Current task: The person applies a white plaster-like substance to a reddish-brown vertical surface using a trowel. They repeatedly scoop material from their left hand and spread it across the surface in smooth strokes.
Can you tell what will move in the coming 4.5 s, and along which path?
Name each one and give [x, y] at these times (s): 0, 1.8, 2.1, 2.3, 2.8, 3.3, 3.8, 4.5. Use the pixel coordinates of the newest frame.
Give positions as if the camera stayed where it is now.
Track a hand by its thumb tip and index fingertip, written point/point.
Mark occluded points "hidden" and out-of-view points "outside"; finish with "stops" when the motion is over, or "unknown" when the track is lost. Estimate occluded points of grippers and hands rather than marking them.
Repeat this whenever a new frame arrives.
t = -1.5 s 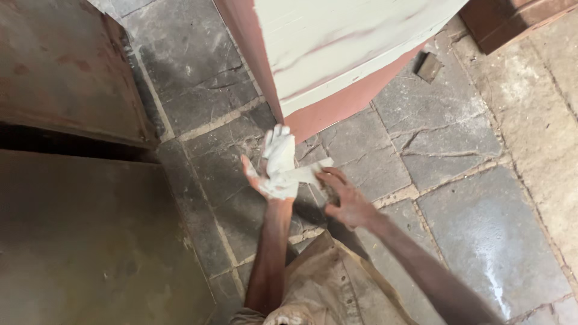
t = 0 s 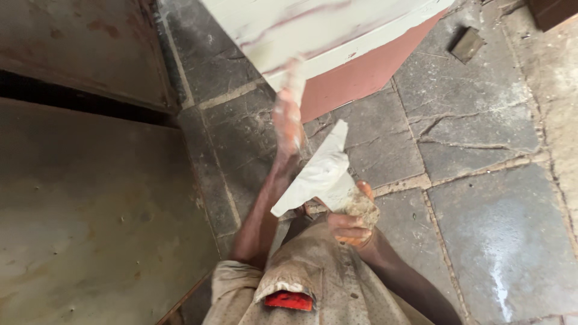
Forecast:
wide T-shaped putty trowel: [332, 185] hidden hidden [371, 162] [320, 214] [353, 193] [325, 169] [345, 173]
left hand: [288, 96]/[294, 60] [279, 110]/[320, 100] [278, 110]/[325, 106] [292, 105]/[337, 109] [324, 162]/[354, 175] [306, 127]/[340, 141] [301, 152]/[320, 146] [315, 137]/[335, 137]

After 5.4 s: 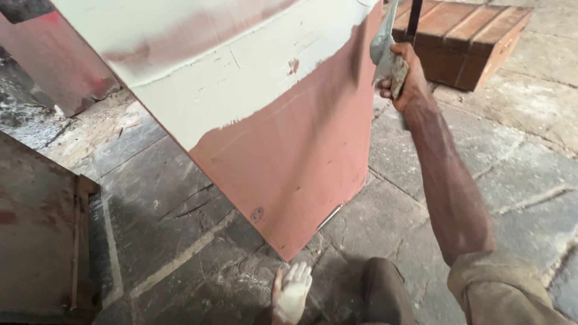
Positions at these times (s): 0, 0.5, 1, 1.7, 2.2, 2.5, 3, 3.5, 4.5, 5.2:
wide T-shaped putty trowel: [387, 56] [373, 31] [370, 39] [267, 99] [210, 117] [202, 135] [285, 258] [376, 90] [258, 74] [225, 193]
left hand: [277, 270]/[300, 262] [275, 275]/[301, 267] [270, 285]/[291, 275] [220, 303]/[240, 283] [193, 307]/[216, 281] [182, 285]/[206, 259] [232, 220]/[275, 203] [283, 252]/[296, 242] [249, 289]/[264, 274] [199, 232]/[222, 211]
right hand: [398, 47]/[381, 56] [378, 27]/[369, 37] [372, 31]/[366, 39] [252, 99]/[263, 95] [178, 123]/[224, 104] [180, 165]/[213, 132] [300, 263]/[283, 261] [394, 87]/[390, 104] [239, 81]/[271, 63] [250, 227]/[233, 186]

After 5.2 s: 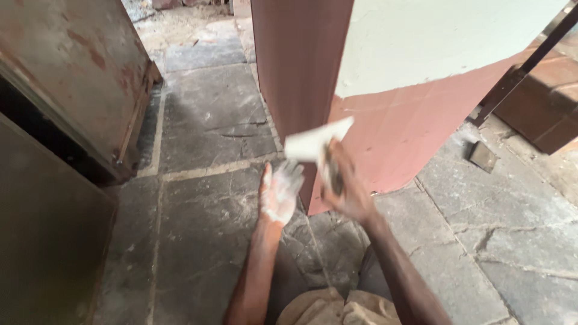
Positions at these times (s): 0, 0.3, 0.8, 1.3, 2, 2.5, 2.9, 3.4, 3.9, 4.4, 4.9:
wide T-shaped putty trowel: [322, 147] [318, 218] [390, 213] [482, 143] outside [412, 214] [506, 164] outside outside outside [549, 28]
left hand: [268, 171]/[292, 164] [286, 187]/[315, 175] [311, 195]/[338, 191] [316, 206]/[343, 209] [320, 213]/[350, 213] [350, 171]/[377, 168] [319, 193]/[313, 183] [319, 200]/[308, 188] [319, 205]/[308, 192] [318, 209]/[305, 196] [319, 208]/[305, 199]
right hand: [325, 186]/[333, 144] [336, 257]/[328, 217] [402, 237]/[378, 225] [474, 176]/[491, 149] outside [425, 229]/[404, 217] [528, 182]/[504, 177] outside outside outside [570, 12]/[548, 29]

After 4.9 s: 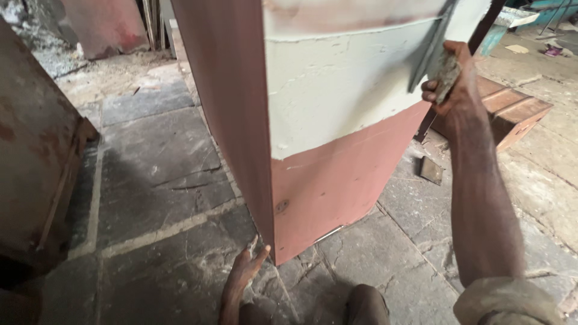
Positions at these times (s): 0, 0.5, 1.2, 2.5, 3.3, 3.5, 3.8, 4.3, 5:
wide T-shaped putty trowel: [436, 60] [296, 93] [269, 243] outside [331, 322] [328, 291] [283, 309] [315, 279] [322, 310]
left hand: [268, 247]/[253, 238] [241, 215]/[240, 207] [237, 220]/[270, 202] [260, 234]/[274, 210] [260, 254]/[298, 259] [235, 265]/[264, 258] [250, 286]/[289, 267] [222, 271]/[251, 241] [255, 250]/[294, 253]
right hand: [448, 46]/[436, 60] [302, 66]/[296, 84] [302, 281]/[285, 235] outside outside/[322, 313] outside/[313, 289] outside/[291, 302] [329, 319]/[317, 278] [346, 318]/[322, 298]

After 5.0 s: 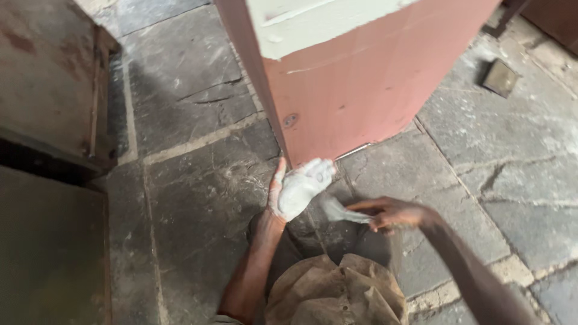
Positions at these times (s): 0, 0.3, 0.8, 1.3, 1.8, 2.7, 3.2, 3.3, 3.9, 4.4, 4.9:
wide T-shaped putty trowel: [350, 215] [358, 205] [324, 224] [450, 112] outside [466, 10] [359, 42] [341, 43] [275, 49] [270, 117] [349, 189]
left hand: [281, 161]/[321, 164] [277, 182]/[313, 187] [303, 168]/[324, 171] [302, 173]/[321, 180] [296, 201]/[316, 207] [282, 210]/[303, 211] [240, 223]/[260, 216] [232, 227]/[252, 219] [212, 237]/[232, 222] [220, 155]/[244, 141] [268, 156]/[302, 138]
right hand: [374, 223]/[352, 205] [370, 216]/[357, 205] [338, 257]/[330, 224] [466, 126]/[446, 112] [479, 3]/outside [455, 22]/[477, 13] [339, 49]/[367, 42] [323, 48]/[354, 42] [241, 49]/[294, 45] [280, 159]/[282, 113] [361, 221]/[348, 182]

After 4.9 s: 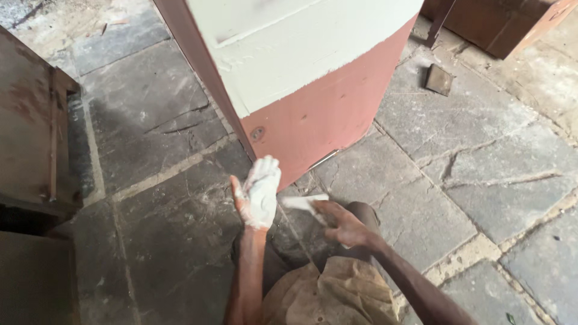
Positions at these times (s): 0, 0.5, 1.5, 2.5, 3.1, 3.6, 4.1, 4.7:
wide T-shaped putty trowel: [312, 206] [331, 238] [399, 70] [325, 101] [246, 118] [231, 127] [257, 212] [388, 116]
left hand: [232, 182]/[264, 163] [303, 195]/[328, 194] [263, 236]/[277, 234] [249, 243]/[262, 235] [208, 262]/[222, 250] [183, 220]/[200, 205] [217, 188]/[241, 167] [254, 189]/[262, 182]
right hand: [326, 234]/[310, 199] [357, 229]/[327, 231] [398, 80]/[409, 66] [317, 112]/[332, 99] [228, 126]/[255, 115] [207, 151]/[237, 129] [279, 242]/[262, 208] [398, 121]/[390, 122]

